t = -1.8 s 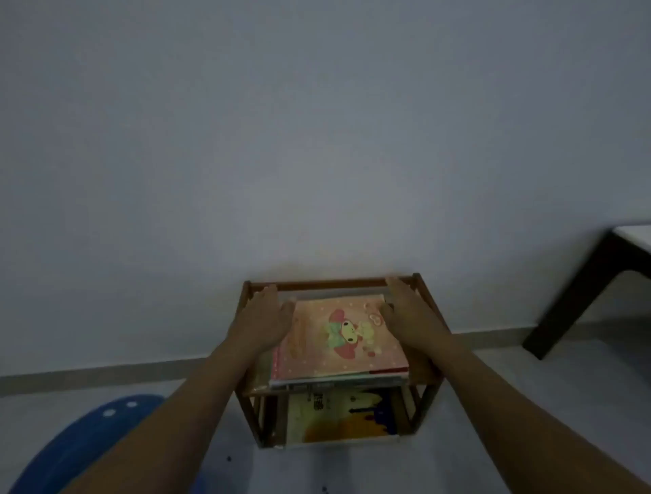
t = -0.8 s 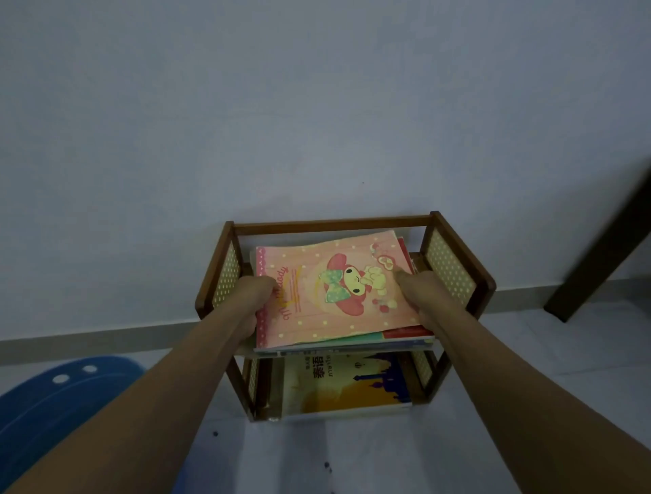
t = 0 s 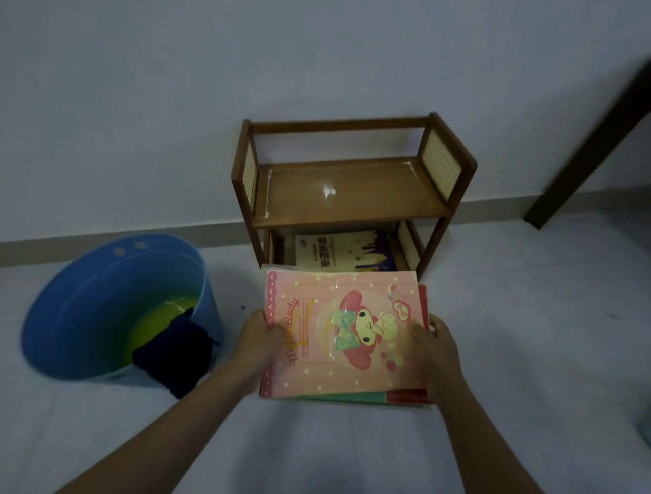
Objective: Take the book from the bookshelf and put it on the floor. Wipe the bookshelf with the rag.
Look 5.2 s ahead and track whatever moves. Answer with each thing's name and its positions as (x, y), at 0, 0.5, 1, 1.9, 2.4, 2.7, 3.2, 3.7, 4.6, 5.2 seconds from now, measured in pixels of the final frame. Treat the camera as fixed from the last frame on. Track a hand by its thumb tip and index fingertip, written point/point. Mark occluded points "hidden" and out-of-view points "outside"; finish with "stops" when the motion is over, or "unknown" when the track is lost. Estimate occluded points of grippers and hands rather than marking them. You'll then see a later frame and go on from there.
stack of books with pink cartoon cover: (345, 334) (332, 392) (340, 414) (340, 414) (340, 414) (340, 414) (340, 414) (340, 414) hidden hidden
yellow Thai textbook: (344, 254) (344, 254) (344, 258) (344, 272) (342, 348) (336, 369) (333, 351) stops
dark blue rag: (175, 353) (175, 353) (175, 353) (175, 353) (175, 353) (175, 353) (175, 353) (187, 345) (368, 160) (301, 201)
left hand: (281, 327)/(293, 332) (287, 385)/(286, 394) (310, 275)/(299, 265) (306, 274)/(307, 275) (292, 342)/(286, 356) (284, 365)/(260, 376) (223, 317)/(217, 308) (159, 354)/(156, 355) (265, 152)/(241, 116) (272, 164)/(246, 136)
right hand: (414, 320)/(415, 314) (387, 368)/(390, 366) (384, 270)/(386, 260) (388, 263)/(393, 273) (395, 345)/(394, 363) (382, 359)/(391, 380) (274, 310)/(285, 289) (176, 358)/(153, 334) (371, 168)/(377, 153) (268, 217)/(266, 201)

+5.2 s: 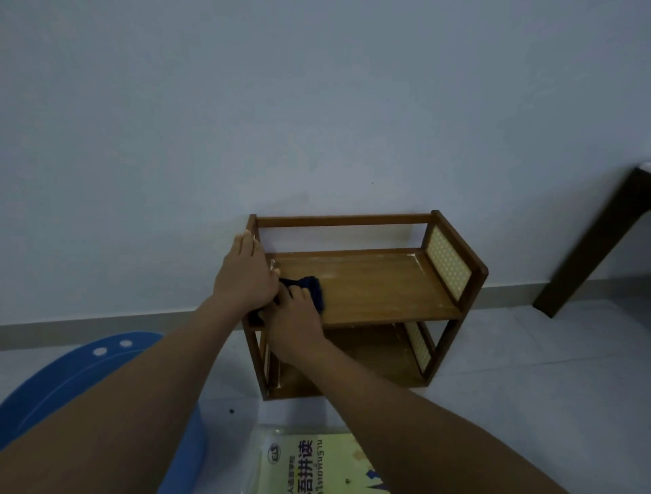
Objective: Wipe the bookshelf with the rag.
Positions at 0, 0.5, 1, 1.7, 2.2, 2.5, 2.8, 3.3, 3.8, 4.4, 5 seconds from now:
dark blue rag: (303, 293) (405, 273) (329, 263) (279, 293) (283, 302) (340, 292) (381, 268) (363, 287) (296, 230) (319, 262) (397, 293)
right hand: (268, 317)/(266, 298) (408, 289)/(411, 264) (332, 277)/(333, 253) (285, 307)/(287, 279) (286, 319)/(293, 289) (346, 311)/(343, 273) (374, 284)/(393, 254) (364, 296)/(362, 271) (307, 261)/(296, 218) (319, 270)/(327, 254) (400, 313)/(405, 273)

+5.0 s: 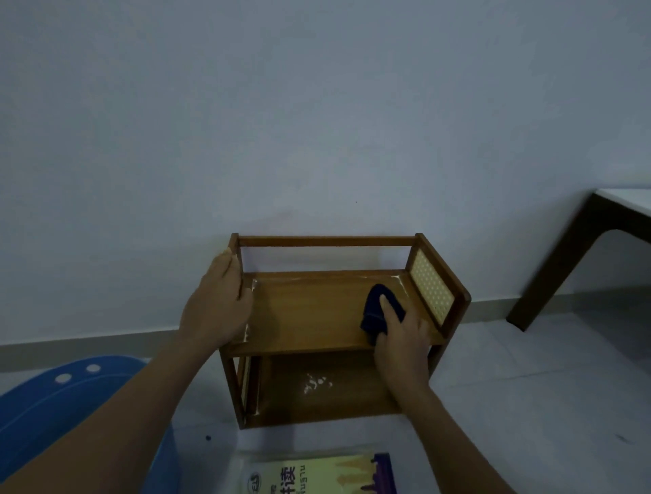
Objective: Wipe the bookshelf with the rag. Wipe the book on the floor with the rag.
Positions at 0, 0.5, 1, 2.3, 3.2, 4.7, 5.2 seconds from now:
dark blue rag: (379, 311) (359, 380) (290, 393) (360, 367) (319, 382) outside outside
left hand: (250, 278)/(234, 247) (243, 346)/(240, 342) (246, 367)/(244, 359) (240, 377)/(243, 375) (241, 380)/(242, 375) outside outside
right hand: (384, 331)/(388, 291) (365, 398)/(364, 367) (289, 407)/(291, 377) (357, 379)/(370, 357) (320, 399)/(327, 375) outside outside

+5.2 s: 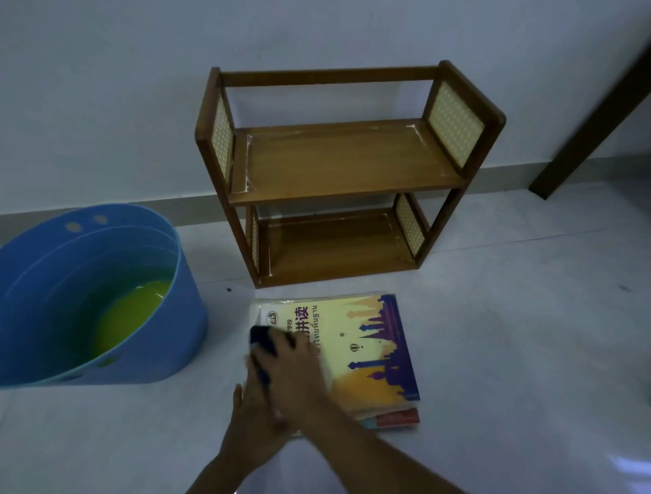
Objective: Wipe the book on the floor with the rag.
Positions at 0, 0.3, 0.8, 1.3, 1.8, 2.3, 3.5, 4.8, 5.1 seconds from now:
yellow Thai textbook: (334, 354) (334, 354) (334, 354) (354, 336) (337, 353) (332, 361) (332, 361) (346, 286) (340, 300)
dark blue rag: (265, 349) (395, 322) (412, 348) (455, 343) (434, 299) (327, 358) (432, 392) (441, 406) (441, 406)
left hand: (309, 410)/(255, 354) (313, 411)/(251, 355) (322, 417)/(291, 359) (308, 370)/(322, 342) (283, 349)/(294, 353) (281, 375)/(282, 335) (279, 438)/(298, 365) (268, 275)/(279, 248) (286, 313)/(285, 293)
right hand: (269, 377)/(259, 338) (402, 347)/(397, 312) (420, 362)/(419, 328) (440, 349)/(449, 345) (442, 314)/(448, 287) (337, 364)/(320, 346) (421, 431)/(426, 386) (402, 293)/(404, 271) (394, 304)/(388, 295)

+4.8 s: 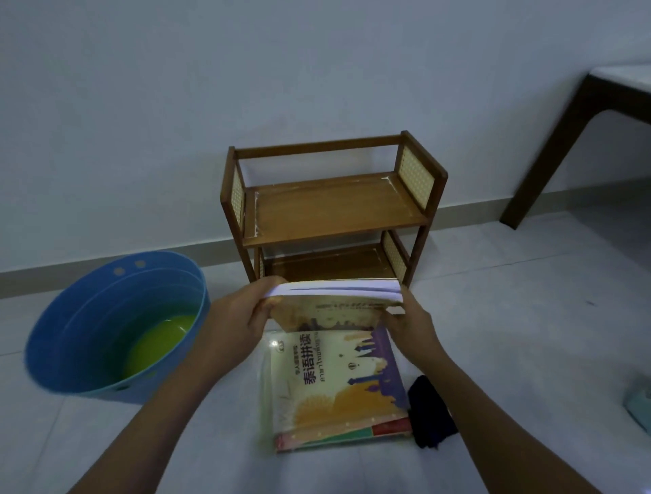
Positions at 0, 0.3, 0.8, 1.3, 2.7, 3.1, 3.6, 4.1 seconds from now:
yellow Thai textbook: (334, 304) (333, 318) (433, 312) (476, 352) stops
yellow Thai textbook in clear plastic sleeve: (336, 377) (336, 377) (336, 377) (336, 377) (336, 377) (336, 377) (341, 340) (332, 374)
dark blue rag: (431, 412) (431, 412) (431, 412) (431, 412) (299, 354) (416, 374) (416, 388) (426, 358)
left hand: (275, 296)/(283, 276) (290, 331)/(289, 314) (390, 321)/(386, 324) (444, 356)/(438, 361) (322, 424)/(281, 358) (335, 453)/(326, 375) (331, 374)/(335, 356) (297, 369)/(301, 362)
right hand: (379, 309)/(380, 291) (377, 320)/(372, 313) (474, 296)/(464, 289) (507, 334)/(503, 327) (297, 381)/(289, 346) (412, 396)/(422, 369) (409, 409)/(416, 383) (428, 368)/(431, 359)

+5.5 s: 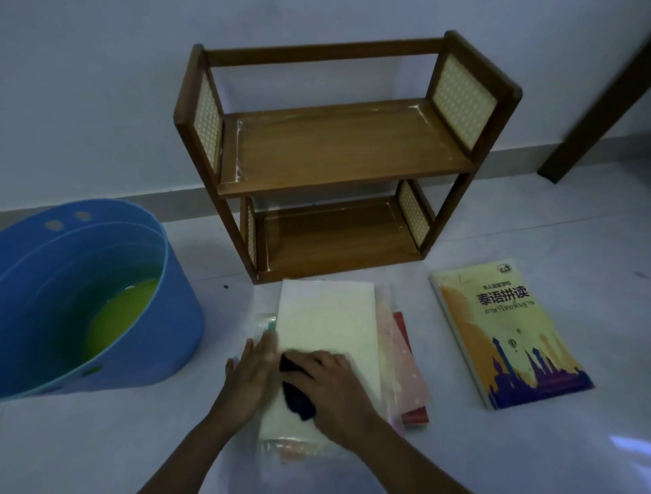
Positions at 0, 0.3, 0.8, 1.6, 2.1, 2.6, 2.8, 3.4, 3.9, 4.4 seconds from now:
yellow Thai textbook in clear plastic sleeve: (324, 362) (324, 362) (324, 362) (352, 279) (343, 279) (514, 314) (511, 323) (512, 329) stops
dark blue rag: (297, 385) (434, 374) (460, 389) (460, 389) (460, 389) (460, 389) (460, 389) (433, 378) (312, 432) (300, 370)
left hand: (272, 353)/(274, 329) (270, 411)/(283, 374) (262, 400)/(304, 373) (269, 278)/(282, 265) (287, 309)/(294, 303) (470, 294)/(462, 306) (476, 312)/(467, 319) (329, 419)/(296, 327) (302, 433)/(280, 340) (297, 435)/(278, 340)
right hand: (303, 414)/(281, 379) (424, 393)/(434, 367) (402, 369)/(409, 327) (387, 302)/(389, 268) (393, 283)/(390, 274) (565, 285)/(557, 279) (555, 296)/(553, 283) (436, 381)/(429, 342) (295, 437)/(288, 446) (298, 392)/(290, 387)

